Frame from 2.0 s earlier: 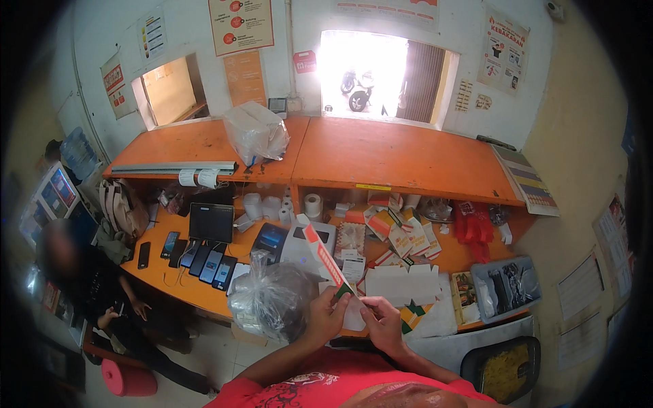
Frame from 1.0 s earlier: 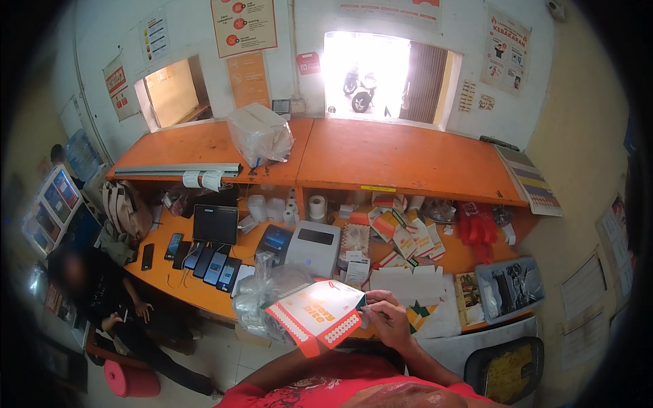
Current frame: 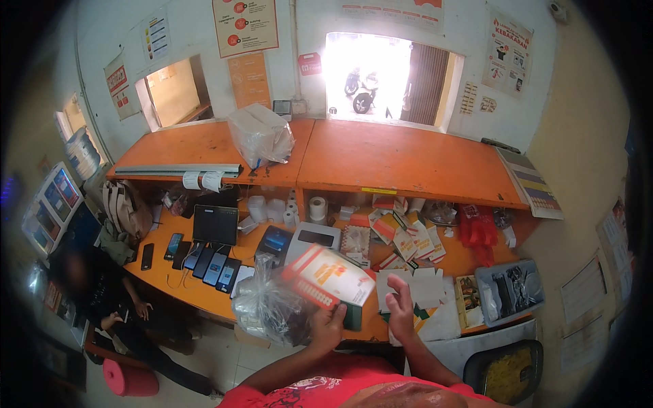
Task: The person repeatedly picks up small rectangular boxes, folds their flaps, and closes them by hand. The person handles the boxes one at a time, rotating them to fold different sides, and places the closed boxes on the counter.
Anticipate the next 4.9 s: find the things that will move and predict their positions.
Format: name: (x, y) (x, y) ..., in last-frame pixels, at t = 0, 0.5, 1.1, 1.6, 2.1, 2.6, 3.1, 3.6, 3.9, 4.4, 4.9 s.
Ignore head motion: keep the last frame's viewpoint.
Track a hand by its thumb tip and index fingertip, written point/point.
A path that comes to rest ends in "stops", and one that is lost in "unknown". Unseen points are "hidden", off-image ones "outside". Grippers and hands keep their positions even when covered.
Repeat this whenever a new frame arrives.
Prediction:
printed paper snack box: (329, 279) (348, 285) (368, 335) (370, 317) (345, 310) (350, 303) (349, 306) (384, 305) (384, 331) (374, 328) (378, 335)
left hand: (342, 306)/(348, 300) (334, 311)/(342, 299) (362, 336)/(356, 330) (368, 330)/(365, 336) (362, 310)/(364, 313) (370, 314)/(374, 305) (369, 312)/(372, 307) (378, 324)/(377, 317) (372, 326)/(373, 311) (365, 321)/(363, 313) (371, 331)/(371, 323)
right hand: (385, 298)/(386, 280) (384, 305)/(368, 296) (376, 328)/(374, 326) (382, 326)/(386, 324) (371, 314)/(374, 309) (377, 310)/(379, 309) (378, 314)/(378, 309) (393, 307)/(392, 296) (395, 310)/(397, 314) (389, 311)/(385, 303) (386, 320)/(387, 318)

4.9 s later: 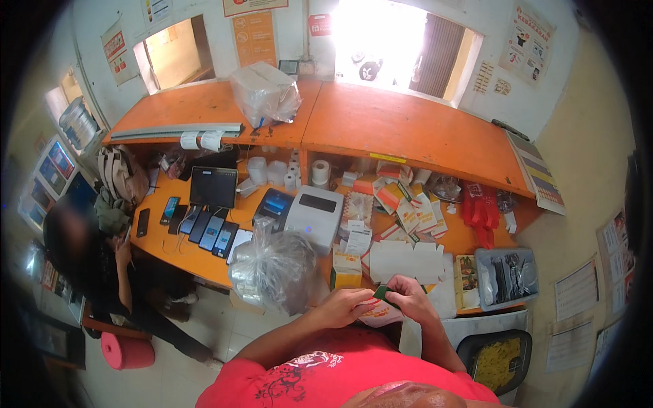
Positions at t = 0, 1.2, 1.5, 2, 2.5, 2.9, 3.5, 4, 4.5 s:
printed paper snack box: (379, 309) (353, 318) (352, 290) (359, 298) (362, 303) (357, 278) (341, 295) (341, 284) (334, 286)
left hand: (372, 305)/(372, 297) (375, 308)/(377, 305) (371, 287)/(360, 262) (389, 310)/(389, 306) (382, 308)/(384, 297) (375, 284)/(377, 281) (374, 284)/(375, 276) (369, 285)/(370, 276) (369, 288)/(374, 279)
right hand: (387, 294)/(388, 292) (376, 304)/(378, 295) (395, 301)/(394, 298) (387, 298)/(390, 294) (375, 305)/(381, 286) (384, 297)/(395, 281) (380, 287)/(381, 277) (382, 282)/(379, 278) (376, 294)/(374, 286)

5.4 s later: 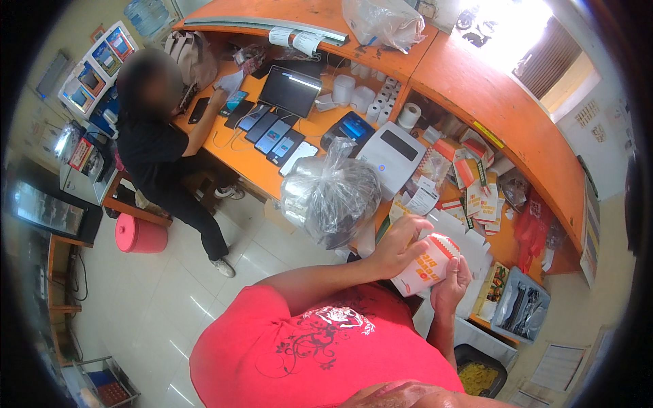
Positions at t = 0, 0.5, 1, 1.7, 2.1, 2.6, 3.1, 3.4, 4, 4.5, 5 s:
printed paper snack box: (425, 264) (419, 267) (416, 286) (471, 152) stops
printed paper snack box: hidden hidden hidden (432, 274) (435, 273) (461, 241) (420, 282) (411, 283) (380, 338) (351, 385) (325, 366)
left hand: (427, 239)/(427, 232) (423, 249)/(419, 246) (402, 265)/(408, 261) (384, 244)/(390, 232) (395, 249)/(400, 239) (402, 247)/(407, 229) (401, 280)/(411, 270) (398, 272)/(401, 266) (380, 322)/(386, 321) (349, 366)/(355, 364) (325, 352)/(331, 349)
right hand: (454, 259)/(444, 255) (442, 262)/(440, 254) (429, 281)/(425, 269) (434, 251)/(439, 234) (434, 258)/(435, 250) (491, 240)/(490, 240) (424, 278)/(425, 273) (411, 286)/(417, 283) (384, 332)/(386, 334) (353, 375)/(356, 376) (332, 359)/(333, 357)

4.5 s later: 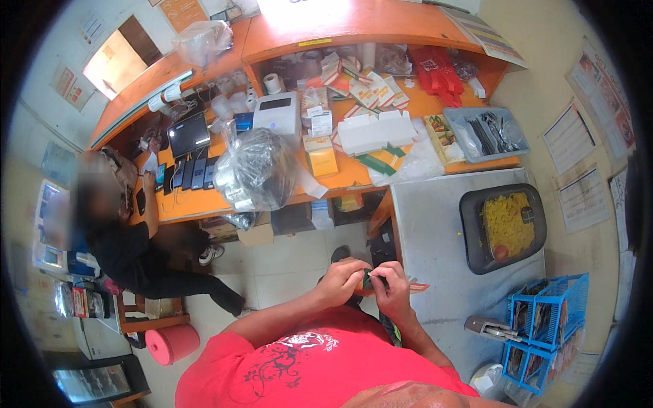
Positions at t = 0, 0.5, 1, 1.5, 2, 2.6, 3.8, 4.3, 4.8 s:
printed paper snack box: (375, 283) (336, 281) (258, 263) (276, 234) (314, 171) (336, 162) (325, 168) (310, 144) (308, 145)
left hand: (361, 270)/(368, 266) (329, 272)/(336, 269) (261, 252)/(270, 249) (282, 221)/(289, 219) (333, 177)/(321, 154) (343, 182)/(344, 180) (341, 176)/(339, 170) (326, 143)/(328, 141) (329, 147)/(329, 142)
right hand: (373, 276)/(374, 273) (342, 275)/(339, 271) (273, 253)/(269, 249) (298, 222)/(298, 218) (347, 191)/(348, 189) (351, 143)/(339, 130) (327, 169)/(324, 159) (333, 156)/(331, 136) (341, 141)/(338, 139)

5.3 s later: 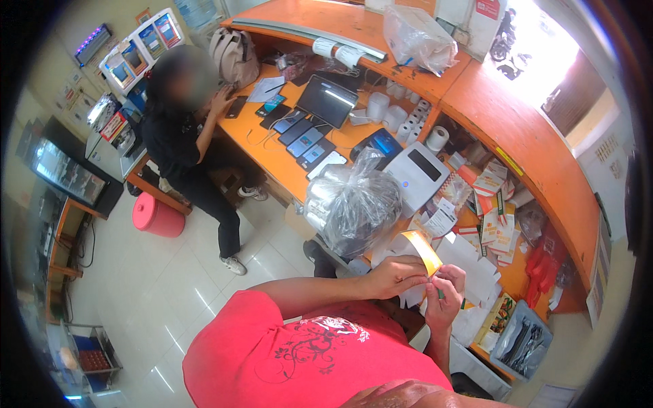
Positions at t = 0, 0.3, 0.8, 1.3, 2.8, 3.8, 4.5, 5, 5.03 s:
printed paper snack box: (416, 265) (409, 259) (436, 270) (435, 276) (400, 259) (441, 235) (437, 246) (415, 284) (415, 284)
left hand: (423, 282)/(425, 275) (420, 277)/(421, 273) (426, 290)/(436, 287) (431, 308)/(433, 303) (430, 273)/(434, 267) (418, 256)/(430, 251) (423, 269)/(432, 251) (413, 293)/(420, 276) (413, 293)/(419, 277)
right hand: (430, 282)/(432, 282) (425, 281)/(428, 279) (456, 277)/(458, 267) (461, 295)/(460, 288) (437, 281)/(441, 279) (456, 270)/(452, 256) (441, 278)/(441, 270) (423, 290)/(423, 285) (423, 290)/(422, 286)

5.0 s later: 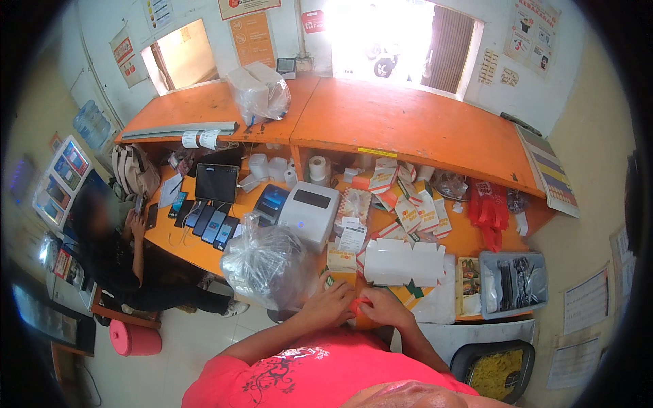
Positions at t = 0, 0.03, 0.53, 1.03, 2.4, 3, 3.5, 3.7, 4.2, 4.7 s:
printed paper snack box: (352, 304) (352, 303) (356, 288) (316, 273) (326, 282) (364, 314) (353, 297) (355, 305) (350, 297) (352, 299)
left hand: (354, 312)/(352, 295) (355, 312)/(352, 296) (350, 302)/(346, 300) (337, 271)/(337, 278) (348, 278)/(347, 272) (362, 323)/(366, 311) (333, 283)/(332, 278) (352, 296)/(347, 289) (347, 289)/(340, 285) (341, 294)/(342, 296)
right hand: (363, 305)/(362, 300) (362, 306)/(361, 301) (360, 296)/(361, 295) (343, 278)/(339, 270) (355, 282)/(352, 275) (364, 288)/(366, 289) (385, 275)/(380, 274) (363, 294)/(360, 285) (358, 293)/(361, 289) (350, 301)/(352, 297)

